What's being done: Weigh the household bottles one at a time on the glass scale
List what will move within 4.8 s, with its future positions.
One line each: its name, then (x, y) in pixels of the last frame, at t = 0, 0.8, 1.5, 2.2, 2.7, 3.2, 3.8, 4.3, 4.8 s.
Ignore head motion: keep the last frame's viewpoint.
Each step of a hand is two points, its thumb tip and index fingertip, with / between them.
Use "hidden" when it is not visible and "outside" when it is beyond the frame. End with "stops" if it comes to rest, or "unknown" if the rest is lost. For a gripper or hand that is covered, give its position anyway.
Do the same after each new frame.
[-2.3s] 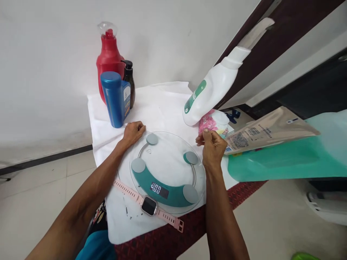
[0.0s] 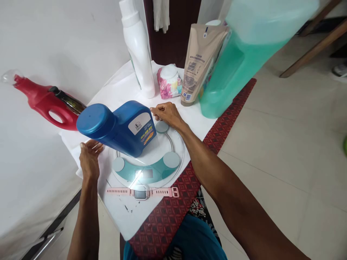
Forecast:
blue plastic bottle: (124, 130) (121, 130) (112, 76) (122, 71) stops
dark olive pump bottle: (69, 101) (69, 101) (69, 101) (69, 101) (77, 106) (82, 105) (85, 107) (128, 130) (131, 128)
left hand: (81, 140)/(94, 143) (131, 151)/(116, 138) (121, 79)/(110, 78) (130, 86)/(112, 80) (90, 109)/(76, 111) (94, 111)/(83, 108) (110, 117)/(101, 113) (148, 146)/(139, 139) (103, 136)/(109, 128)

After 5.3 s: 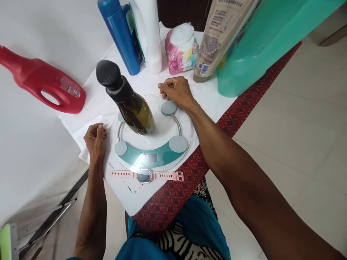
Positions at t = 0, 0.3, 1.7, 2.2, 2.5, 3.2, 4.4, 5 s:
dark olive pump bottle: (132, 107) (132, 107) (134, 48) (135, 45) stops
red detergent jug: (48, 84) (48, 84) (48, 84) (49, 86) (50, 89) (62, 95) (111, 95) (109, 100)
left hand: (103, 124)/(103, 125) (105, 123)/(98, 115) (147, 71)/(122, 57) (40, 89)/(43, 100) (39, 83)/(51, 102) (20, 105)/(58, 145) (104, 125)/(101, 131) (77, 129)/(103, 136)

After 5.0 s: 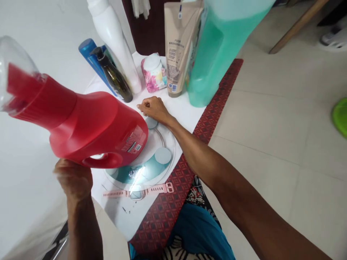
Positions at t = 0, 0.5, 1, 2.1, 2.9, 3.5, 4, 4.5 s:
dark olive pump bottle: (115, 77) (115, 77) (115, 77) (115, 77) (115, 71) (94, 126) (110, 134) (41, 110)
red detergent jug: (92, 129) (94, 120) (87, 34) (147, 68) stops
left hand: (61, 162)/(90, 161) (88, 143)/(79, 159) (12, 25)/(72, 90) (114, 63)/(119, 83) (127, 76)/(115, 79) (113, 133)/(100, 128) (103, 147)/(106, 126) (82, 137)/(91, 142)
right hand: (137, 106)/(143, 113) (136, 108)/(144, 112) (165, 66)/(150, 84) (168, 103)/(173, 108) (166, 118)/(174, 130) (160, 116)/(169, 128) (159, 113)/(168, 126) (159, 112)/(168, 126)

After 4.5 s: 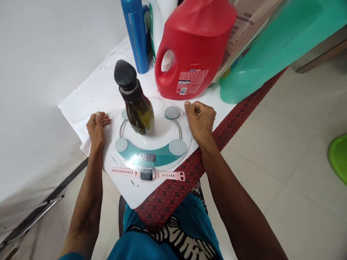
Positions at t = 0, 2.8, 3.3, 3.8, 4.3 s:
blue plastic bottle: (138, 35) (137, 32) (123, 44) (131, 102) (135, 111)
left hand: (97, 108)/(103, 116) (145, 36)/(134, 32) (125, 49)/(113, 47) (139, 113)/(123, 108) (94, 113)/(107, 110)

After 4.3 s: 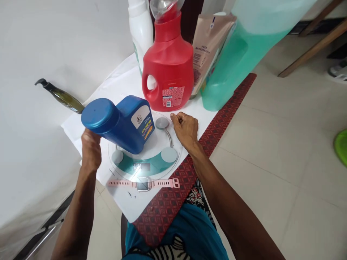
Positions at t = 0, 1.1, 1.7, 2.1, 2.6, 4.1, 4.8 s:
blue plastic bottle: (125, 125) (125, 125) (83, 88) (79, 85) (74, 82) stops
red detergent jug: (168, 71) (168, 71) (168, 71) (168, 71) (168, 71) (115, 117) (121, 111)
left hand: (91, 129)/(103, 126) (119, 138)/(114, 124) (97, 97)/(86, 98) (87, 85)/(78, 91) (100, 79)/(92, 84) (103, 124)/(83, 142) (74, 131)/(97, 132)

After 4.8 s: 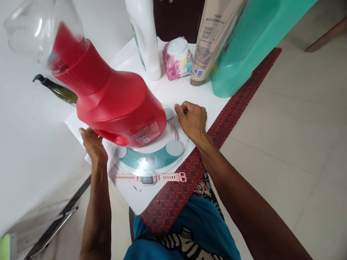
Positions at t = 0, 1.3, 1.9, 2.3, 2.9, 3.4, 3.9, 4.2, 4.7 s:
red detergent jug: (119, 105) (119, 105) (123, 106) (56, 97) (63, 100) (64, 103) stops
white bottle with green label: (145, 36) (145, 36) (145, 36) (145, 36) (145, 36) (145, 36) (135, 30) (143, 40) (129, 31)
left hand: (73, 128)/(98, 127) (95, 137)/(108, 135) (90, 117)/(99, 135) (38, 101)/(51, 124) (46, 101)/(59, 118) (109, 103)/(107, 107) (112, 107)/(115, 115) (117, 109)/(120, 115) (119, 109)/(122, 113)
right hand: (174, 104)/(180, 115) (174, 105)/(180, 116) (173, 105)/(182, 117) (174, 106)/(181, 116) (174, 105)/(182, 115) (174, 104)/(181, 114) (137, 47)/(146, 43) (140, 25)/(146, 41) (122, 28)/(157, 51)

